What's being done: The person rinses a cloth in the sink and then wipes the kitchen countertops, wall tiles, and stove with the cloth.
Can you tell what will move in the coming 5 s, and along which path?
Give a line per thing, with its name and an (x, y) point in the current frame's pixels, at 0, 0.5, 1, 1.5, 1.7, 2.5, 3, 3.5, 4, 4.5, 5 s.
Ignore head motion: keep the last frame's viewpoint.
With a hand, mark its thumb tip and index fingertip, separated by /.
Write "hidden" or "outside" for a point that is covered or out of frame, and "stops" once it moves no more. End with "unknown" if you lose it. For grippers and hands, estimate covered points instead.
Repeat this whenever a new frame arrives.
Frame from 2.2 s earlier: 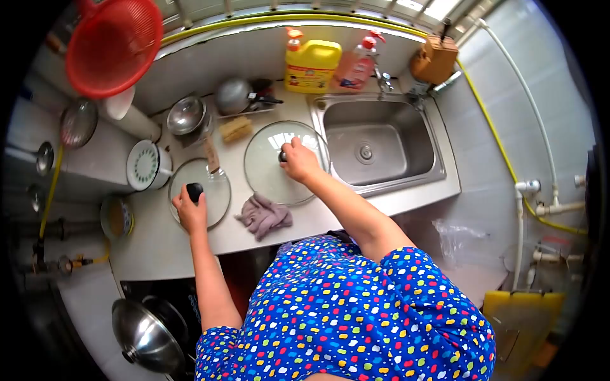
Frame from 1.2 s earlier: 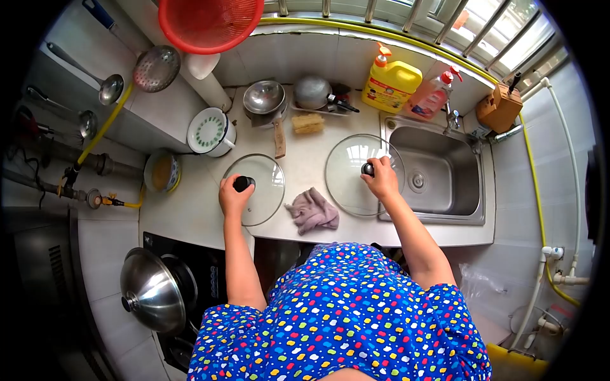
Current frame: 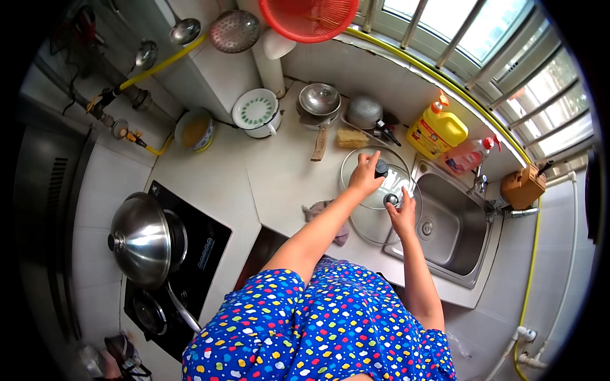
mauve cleaning cloth: (329, 221) (315, 210) (298, 144) (300, 126) (301, 125) (289, 170) (245, 173) (243, 169) (243, 169) (241, 166) (250, 134)
white enamel mug with green-patterned cover: (255, 111) (255, 111) (255, 111) (255, 111) (255, 111) (255, 111) (255, 111) (261, 111) (270, 130) (280, 155) (282, 163)
left hand: (380, 179)/(376, 156) (308, 220)/(312, 204) (296, 154)/(291, 136) (299, 130)/(293, 112) (298, 130)/(293, 113) (293, 182)/(285, 171) (248, 181)/(239, 170) (264, 180)/(247, 163) (264, 179)/(246, 162) (257, 175)/(245, 158) (264, 145)/(257, 127)
right hand: (387, 204)/(403, 186) (367, 220)/(367, 203) (339, 231)/(336, 220) (338, 240)/(333, 230) (335, 245)/(329, 236) (310, 206)/(304, 197) (268, 130)/(281, 129) (266, 123)/(269, 137) (275, 145)/(278, 159) (286, 171)/(288, 189) (290, 194)/(297, 194)

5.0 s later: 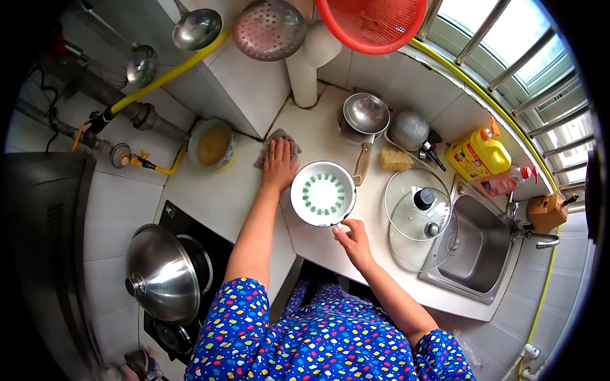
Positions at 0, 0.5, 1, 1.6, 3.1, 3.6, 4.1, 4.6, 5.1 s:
mauve cleaning cloth: (278, 150) (292, 118) (277, 147) (236, 212) (204, 199) (183, 192) (209, 212) (247, 183) (265, 156)
left hand: (296, 163)/(286, 141) (307, 126)/(295, 109) (296, 159)/(281, 141) (258, 215)/(233, 206) (219, 194)/(199, 194) (195, 186)/(180, 194) (226, 203)/(205, 212) (266, 190)/(252, 176) (279, 168)/(278, 150)
right hand: (334, 230)/(339, 226) (349, 263)/(359, 230) (348, 265)/(356, 230) (357, 270)/(355, 228) stops

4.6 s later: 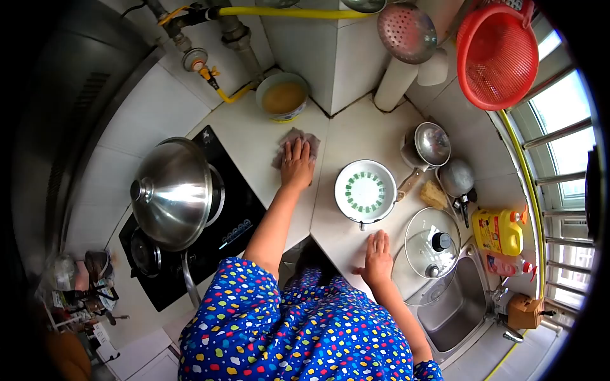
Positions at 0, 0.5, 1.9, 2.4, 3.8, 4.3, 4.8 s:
mauve cleaning cloth: (297, 147) (325, 132) (222, 279) (179, 303) (173, 308) (173, 309) (153, 319)
black stove knob: hidden hidden (188, 256) (188, 256) (188, 256) (192, 253) (153, 324)
left hand: (312, 162)/(305, 143) (332, 149)/(340, 132) (231, 289)/(221, 277) (190, 311)/(180, 303) (180, 316)/(172, 309) (179, 316)/(173, 309) (160, 322)/(154, 317)
right hand: (356, 271)/(374, 234) (356, 273)/(373, 235) (355, 272)/(373, 234) (290, 295)/(285, 285) (193, 253)/(197, 243) (200, 247)/(201, 233) (167, 324)/(161, 318)

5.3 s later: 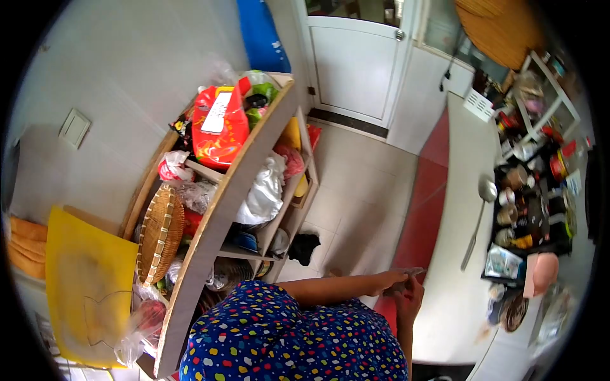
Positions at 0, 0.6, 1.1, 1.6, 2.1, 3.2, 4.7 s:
mauve cleaning cloth: (408, 279) (404, 237) (427, 209) (416, 188) (409, 175) (402, 166) (402, 181)
left hand: (407, 273)/(413, 279) (403, 237)/(407, 242) (411, 202)/(414, 203) (411, 181)/(414, 181) (405, 176)/(408, 173) (396, 161)/(397, 150) (230, 114)/(204, 101)
right hand: (397, 291)/(413, 278) (403, 238)/(406, 228) (432, 207)/(432, 201) (422, 187)/(423, 182) (411, 167)/(413, 165) (405, 160)/(406, 161) (404, 176)/(405, 174)

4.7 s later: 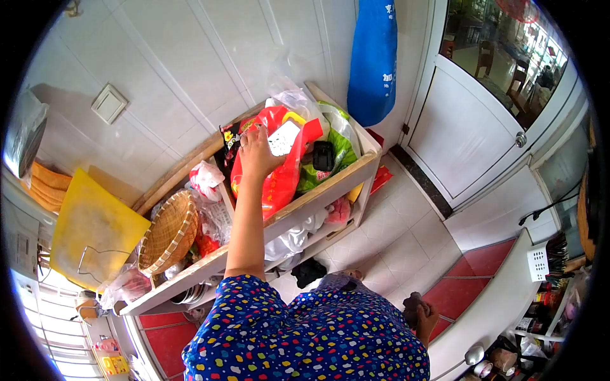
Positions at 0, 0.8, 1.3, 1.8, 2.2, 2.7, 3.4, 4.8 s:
mauve cleaning cloth: (414, 308) (413, 306) (413, 305) (411, 305) (411, 305) (413, 306) (474, 308) (505, 299)
left hand: (284, 156)/(261, 125) (292, 158)/(272, 125) (289, 149)/(258, 117) (284, 148)/(245, 119) (285, 147)/(245, 120) (285, 143)/(257, 118) (438, 215)/(453, 211) (500, 301)/(510, 296)
right hand: (419, 306)/(422, 303) (417, 304)/(421, 302) (417, 303)/(421, 300) (414, 303)/(418, 300) (415, 303)/(418, 301) (417, 304)/(420, 301) (464, 320)/(474, 315) (424, 357)/(430, 364)

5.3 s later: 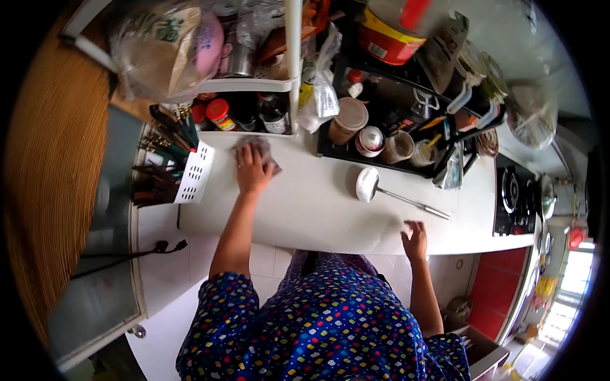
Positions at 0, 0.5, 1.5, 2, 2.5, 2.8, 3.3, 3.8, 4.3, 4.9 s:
mauve cleaning cloth: (256, 155) (289, 163) (385, 193) (384, 190) (449, 211) (472, 228) (452, 235) (453, 238) (478, 224) (484, 213)
long steel spatula: (397, 196) (397, 196) (431, 250) (439, 266) (482, 237) (495, 228) (433, 212) (416, 201) (424, 202) (424, 202)
left hand: (270, 165)/(255, 146) (290, 173)/(286, 158) (382, 222)/(389, 202) (375, 222)/(385, 202) (442, 237)/(452, 219) (464, 252)/(473, 236) (439, 260)/(444, 249) (441, 256)/(439, 253) (477, 220)/(475, 219) (484, 144)/(473, 142)
right hand: (404, 234)/(407, 223) (415, 220)/(424, 203) (423, 289)/(429, 284) (419, 304)/(425, 302) (469, 269)/(472, 267) (489, 256)/(492, 252) (440, 221)/(440, 212) (425, 208)/(425, 199) (482, 226)/(485, 214) (484, 222)/(488, 208)

